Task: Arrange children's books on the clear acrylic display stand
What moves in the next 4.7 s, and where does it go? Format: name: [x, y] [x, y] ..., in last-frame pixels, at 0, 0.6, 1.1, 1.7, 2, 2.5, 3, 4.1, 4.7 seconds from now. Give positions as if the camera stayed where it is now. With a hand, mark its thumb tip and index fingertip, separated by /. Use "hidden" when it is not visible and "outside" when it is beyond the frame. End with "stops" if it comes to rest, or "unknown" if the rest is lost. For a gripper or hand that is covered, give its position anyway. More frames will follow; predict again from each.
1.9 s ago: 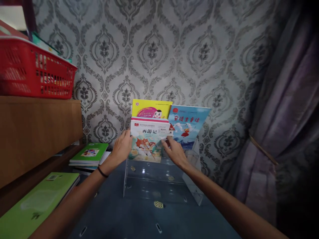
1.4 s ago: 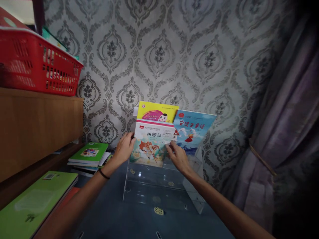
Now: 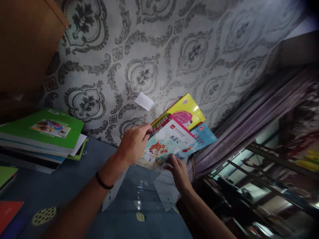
left hand: [147, 134]/[153, 134] [147, 133]/[149, 136] [143, 133]/[148, 135] [148, 136]/[151, 134] [145, 132]/[149, 136] [143, 129]/[147, 134] [144, 130]/[147, 134] outside/[65, 227] unknown
right hand: [171, 154]/[165, 156] [170, 155]/[164, 156] [168, 154]/[163, 157] [170, 155]/[164, 157] [171, 156]/[164, 158] [170, 158]/[164, 159] [170, 159]/[165, 161] [152, 238]/[140, 231] outside

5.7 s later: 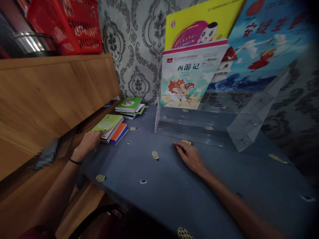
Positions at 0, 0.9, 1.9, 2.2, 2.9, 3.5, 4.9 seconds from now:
light green book with guitar-playing boy on cover: [106, 126] [124, 145] [150, 156] [150, 157] [151, 159] [151, 160] [149, 154]
left hand: [99, 135]/[101, 137] [115, 137]/[111, 134] [133, 140]/[136, 140] [135, 139]/[139, 140] [132, 133]/[137, 133] stops
right hand: [176, 147]/[170, 145] [177, 147]/[171, 146] [170, 152]/[166, 149] [161, 156]/[156, 152] [133, 148]/[129, 142] [133, 147]/[130, 142] [126, 163]/[121, 159]

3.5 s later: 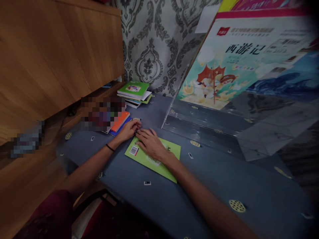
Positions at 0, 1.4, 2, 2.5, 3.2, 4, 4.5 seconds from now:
left hand: [136, 126]/[141, 125] [137, 127]/[142, 127] [136, 127]/[142, 127] [136, 127]/[141, 126] [134, 131]/[141, 131] [131, 131]/[141, 130] [135, 134]/[145, 131]
right hand: [137, 141]/[133, 135] [129, 160]/[123, 154] [133, 146]/[132, 139] [137, 138]/[138, 130] [138, 137]/[141, 130] [140, 138]/[143, 131] [160, 147]/[160, 138]

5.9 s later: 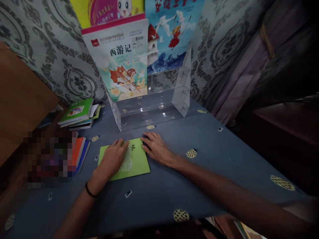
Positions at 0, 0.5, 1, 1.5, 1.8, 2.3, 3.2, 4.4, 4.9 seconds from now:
light green book with guitar-playing boy on cover: [124, 159] [124, 159] [123, 160] [123, 160] [120, 156] [119, 154] [121, 147] [135, 166] [135, 167]
left hand: [120, 149]/[130, 141] [129, 146]/[140, 139] [144, 162]/[144, 147] [140, 174]/[144, 158] [130, 164]/[138, 157] [126, 152]/[132, 152] [108, 140]/[112, 146] [115, 147]/[117, 142] [117, 149]/[120, 145]
right hand: [143, 145]/[139, 139] [145, 143]/[140, 140] [147, 144]/[140, 140] [148, 144]/[139, 140] [147, 144]/[139, 140] [143, 150]/[138, 140] [139, 147]/[139, 145] [135, 135]/[140, 138] [124, 159]/[118, 152]

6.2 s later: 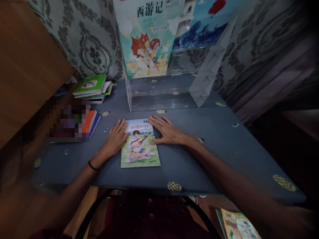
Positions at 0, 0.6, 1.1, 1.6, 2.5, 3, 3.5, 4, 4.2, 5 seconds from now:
light green book with guitar-playing boy on cover: [140, 143] [139, 144] [140, 145] [138, 137] [134, 112] [139, 43] [145, 53] [145, 66] stops
left hand: [127, 132]/[128, 123] [130, 142]/[129, 131] [125, 136]/[124, 130] unknown
right hand: [149, 144]/[146, 120] [147, 153]/[146, 126] [145, 158]/[146, 128] [150, 139]/[149, 117] [151, 116]/[143, 100] [165, 54]/[154, 26] [164, 60]/[157, 40] [159, 74]/[153, 54] [159, 75]/[153, 56] [159, 75]/[154, 62]

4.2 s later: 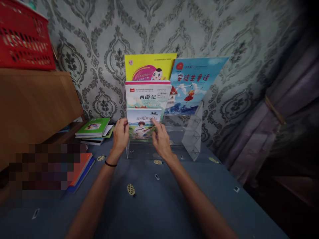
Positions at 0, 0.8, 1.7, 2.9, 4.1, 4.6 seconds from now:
black book with colorful pictures: [46, 167] [46, 167] [46, 167] [46, 167] [66, 174] [65, 178]
left hand: [127, 125]/[130, 123] [126, 127]/[129, 123] [126, 125]/[126, 118] [122, 126]/[125, 117] [78, 165]/[74, 156] [79, 170]/[72, 159]
right hand: [155, 132]/[151, 119] [155, 132]/[151, 122] [157, 132]/[151, 122] [160, 132]/[153, 127] [122, 160]/[113, 162] [112, 182]/[107, 175]

